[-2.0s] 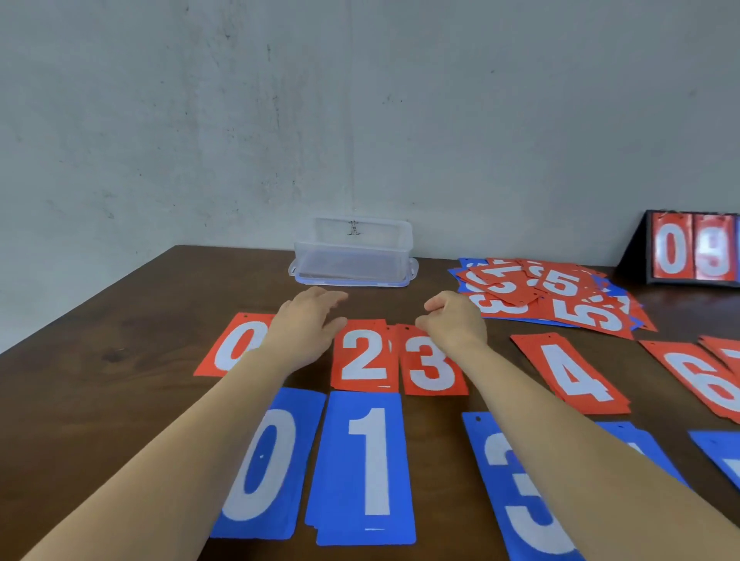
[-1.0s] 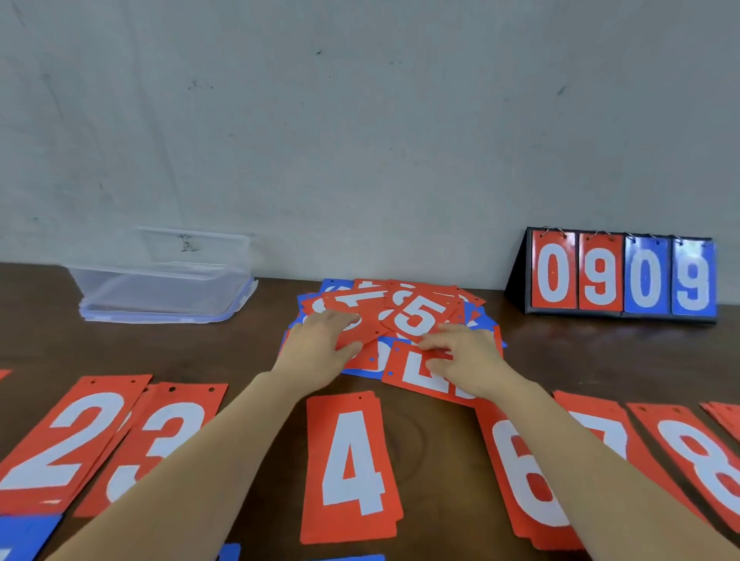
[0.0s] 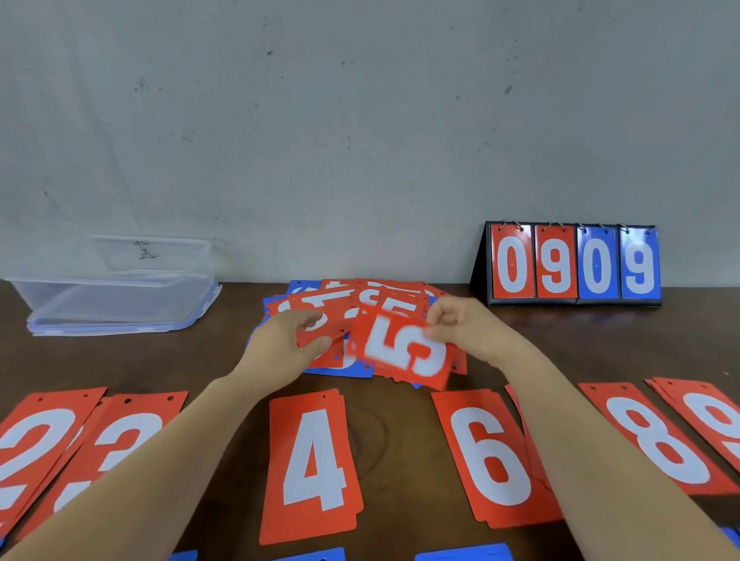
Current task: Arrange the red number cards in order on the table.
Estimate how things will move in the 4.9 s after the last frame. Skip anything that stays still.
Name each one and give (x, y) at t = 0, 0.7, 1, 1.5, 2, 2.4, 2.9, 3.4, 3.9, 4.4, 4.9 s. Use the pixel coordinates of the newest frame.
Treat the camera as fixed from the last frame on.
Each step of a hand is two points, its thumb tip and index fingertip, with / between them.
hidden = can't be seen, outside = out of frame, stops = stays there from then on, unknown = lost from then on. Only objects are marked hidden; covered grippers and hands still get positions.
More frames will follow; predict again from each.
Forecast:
red number 5 card: (400, 346) (295, 317) (299, 319) (287, 308) (268, 313) (267, 311) (283, 311) hidden hidden hidden hidden
red number 5 card: (399, 308) (403, 311) (424, 291) (324, 304) (298, 315) (301, 312) (318, 318) (299, 305) (278, 309) (270, 294) (286, 301)
red number 5 card: hidden (372, 292) (372, 292) (372, 292) (390, 297) (398, 308) (382, 330) (332, 332) (313, 327) (308, 314) hidden
red number 5 card: hidden hidden hidden hidden hidden hidden hidden (396, 309) (405, 313) (386, 260) (324, 322)
left hand: (330, 335)/(320, 306) (290, 314)/(281, 308) (293, 314)/(285, 310) (306, 304)/(302, 301) (285, 311)/(277, 311) (285, 310)/(281, 309) (298, 314)/(303, 312) (305, 327)/(309, 319) (291, 321)/(288, 316) (283, 306)/(282, 303) (295, 314)/(300, 308)
right hand: (421, 333)/(429, 330) (391, 316)/(437, 306) (442, 294)/(446, 302) (352, 300)/(357, 313) (397, 308)/(428, 289) (419, 313)/(427, 294) (389, 287)/(389, 287) (374, 271)/(378, 274) (411, 333)/(447, 310) (419, 255)/(417, 250) (317, 266)/(341, 262)

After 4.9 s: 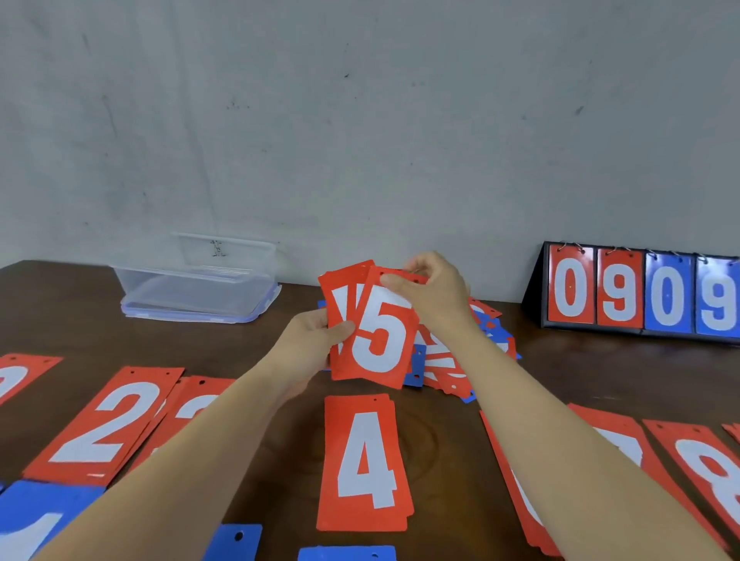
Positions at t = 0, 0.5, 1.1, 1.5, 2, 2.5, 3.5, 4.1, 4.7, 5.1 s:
red number 5 card: (382, 329) (416, 344) (437, 354) (449, 391) (450, 470) stops
red number 1 card: hidden hidden (376, 311) (376, 311) (376, 311) (376, 311) (383, 306) (352, 321) stops
red number 7 card: hidden hidden hidden hidden (438, 323) (438, 323) (448, 348) stops
left hand: (355, 318)/(358, 313) (392, 338)/(392, 320) (408, 348)/(407, 361) (417, 381)/(412, 370) (420, 448)/(407, 419) (378, 372)/(369, 352) (377, 318)/(362, 300) (335, 336)/(327, 338) (349, 348)/(310, 330) (345, 347)/(315, 325)
right hand: (379, 274)/(401, 272) (430, 339)/(418, 324) (455, 355)/(453, 367) (475, 387)/(478, 390) (477, 456)/(486, 465) (511, 378)/(514, 388) (464, 340)/(467, 324) (441, 352)/(457, 315) (442, 351)/(462, 321) (443, 351)/(464, 321)

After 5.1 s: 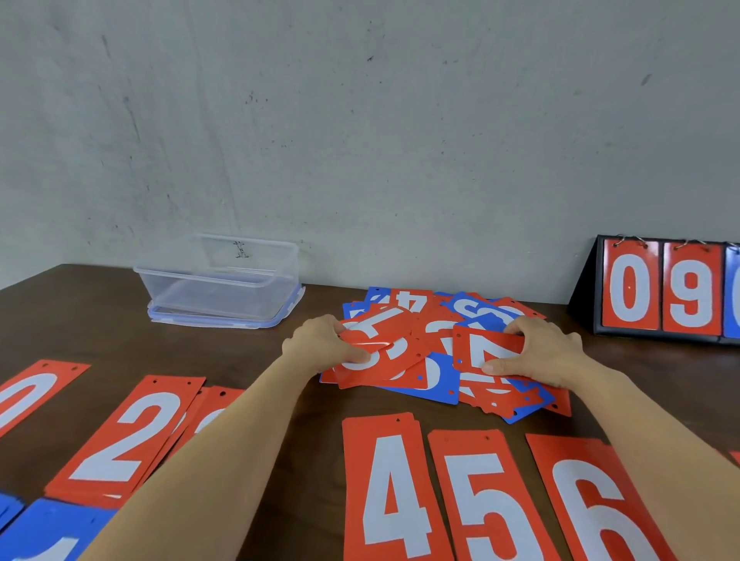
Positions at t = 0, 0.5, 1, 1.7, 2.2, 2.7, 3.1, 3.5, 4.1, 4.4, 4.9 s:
red number 1 card: (375, 323) (373, 295) (320, 295) (424, 408) (434, 454) (350, 437) (186, 401) (73, 401) (88, 414) (69, 419) (69, 419)
red number 7 card: (488, 350) (490, 350) (479, 306) (657, 413) (706, 513) (699, 506) stops
left hand: (371, 355)/(340, 330) (352, 320)/(333, 299) (286, 267)/(291, 269) (420, 394)/(407, 376) (418, 430)/(405, 416) (319, 433)/(327, 412) (156, 390)/(177, 377) (42, 390)/(60, 378) (56, 394)/(60, 377) (121, 371)/(130, 344) (282, 347)/(280, 318)
right hand: (480, 360)/(503, 326) (485, 356)/(502, 327) (495, 305)/(489, 306) (688, 406)/(685, 410) outside (589, 420)/(589, 406) (425, 378)/(429, 353) (322, 363)/(329, 343) (306, 367)/(319, 344) (345, 378)/(357, 357) (425, 355)/(439, 343)

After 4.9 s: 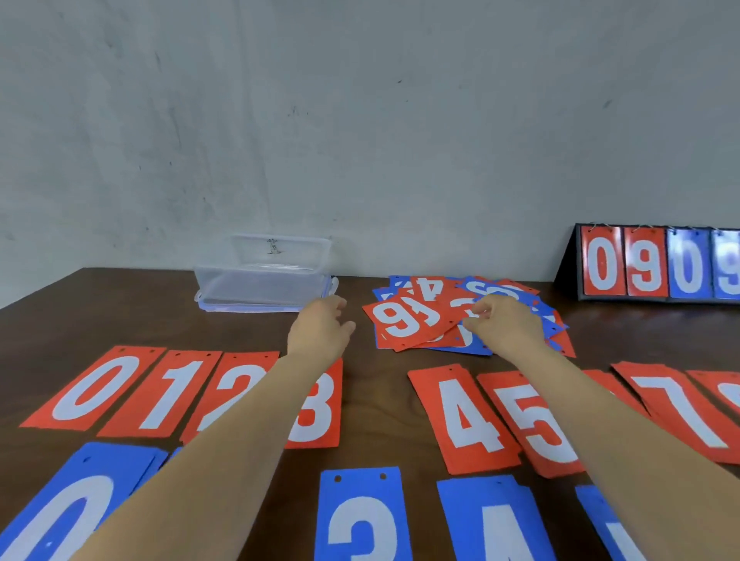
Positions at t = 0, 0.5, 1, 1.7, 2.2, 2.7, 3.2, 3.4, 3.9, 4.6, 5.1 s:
red number 6 card: (395, 319) (399, 318) (415, 312) (363, 284) (407, 291) (416, 296) hidden hidden hidden hidden hidden
red number 6 card: (423, 312) (423, 312) (431, 298) (445, 274) (417, 297) (421, 298) (352, 304) (339, 312) (350, 304) (347, 310) (350, 313)
left hand: (348, 320)/(339, 297) (339, 327)/(331, 305) (401, 301)/(389, 260) (363, 277)/(357, 284) (400, 293)/(398, 292) (397, 294)/(391, 293) (334, 303)/(333, 307) (319, 312)/(322, 317) (331, 302)/(335, 307) (328, 304)/(327, 308) (330, 308)/(328, 312)
right hand: (465, 318)/(472, 309) (405, 329)/(448, 298) (436, 298)/(430, 286) (463, 281)/(462, 284) (437, 286)/(441, 298) (440, 292)/(443, 298) (463, 306)/(472, 294) (428, 302)/(448, 289) (475, 292)/(461, 295) (435, 323)/(464, 289) (434, 324)/(453, 280)

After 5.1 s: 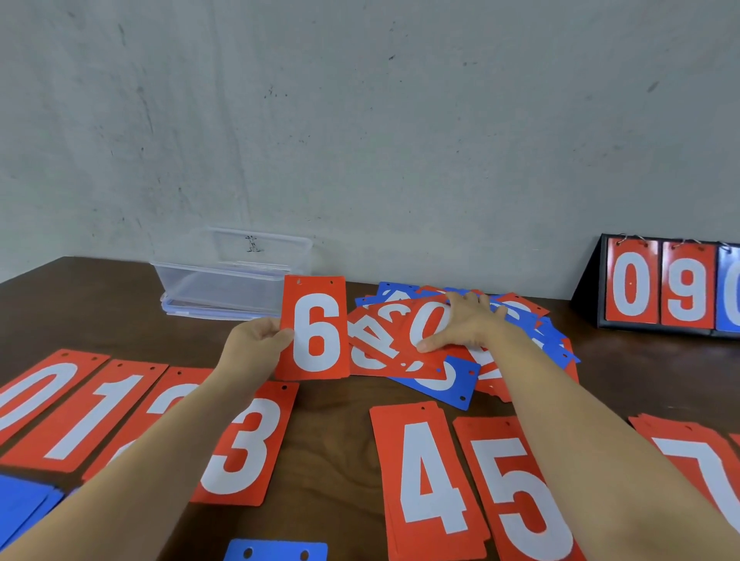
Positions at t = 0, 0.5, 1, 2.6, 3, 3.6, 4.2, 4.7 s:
red number 6 card: (314, 330) (309, 324) (342, 317) hidden (601, 461) (604, 465) (614, 485) (614, 485)
red number 0 card: (430, 327) (427, 280) (390, 259) (344, 363) (365, 383) (363, 389) (311, 391) (160, 352)
left hand: (289, 324)/(290, 327) (283, 317)/(284, 317) (328, 304)/(334, 311) (327, 385)/(330, 376) (355, 401)/(349, 393) (351, 406)/(350, 405) (284, 404)/(286, 409) (110, 368)/(121, 375)
right hand: (417, 345)/(448, 293) (461, 274)/(461, 270) (426, 289)/(418, 292) unknown

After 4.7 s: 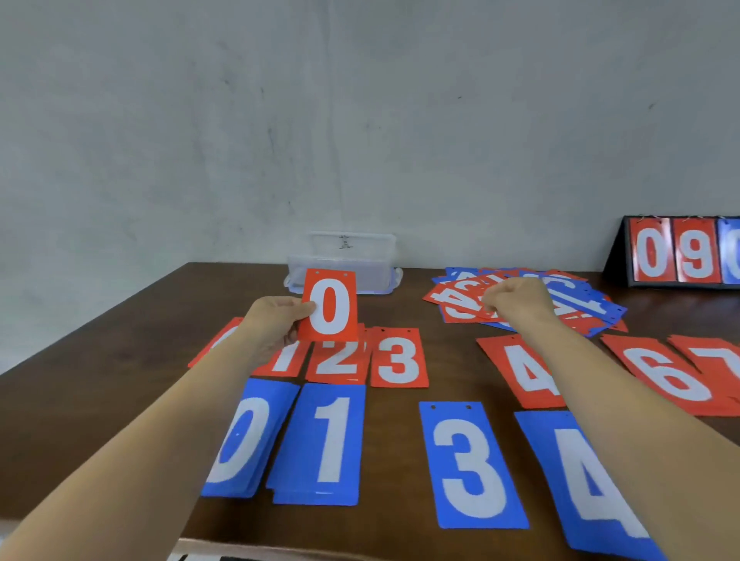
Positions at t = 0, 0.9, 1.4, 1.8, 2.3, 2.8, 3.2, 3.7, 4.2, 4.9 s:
red number 0 card: (330, 305) (236, 342) (224, 345) (224, 345) hidden hidden hidden hidden hidden hidden
blue number 1 card: (584, 303) (584, 303) (584, 303) (584, 303) (567, 303) (558, 276) (511, 253) (490, 273) (483, 280) (532, 258)
blue number 6 card: (557, 282) (557, 282) (557, 282) (557, 282) (557, 282) (557, 282) (557, 282) (547, 279) (549, 284) (546, 294)
left hand: (314, 309)/(316, 316) (217, 334)/(210, 326) (293, 308)/(288, 287) (421, 296)/(413, 279) (478, 308)/(470, 296) (527, 276)/(511, 252) (492, 256)/(487, 260) (473, 271)/(467, 277) (465, 278)/(459, 282) (513, 280)/(514, 283)
right hand: (493, 304)/(487, 307) (418, 300)/(424, 283) (446, 297)/(450, 278) (543, 307)/(543, 295) (567, 303)/(596, 296) (571, 268)/(570, 259) (563, 255)/(560, 255) (560, 281)/(567, 273) (549, 290)/(573, 281) (555, 272)/(553, 268)

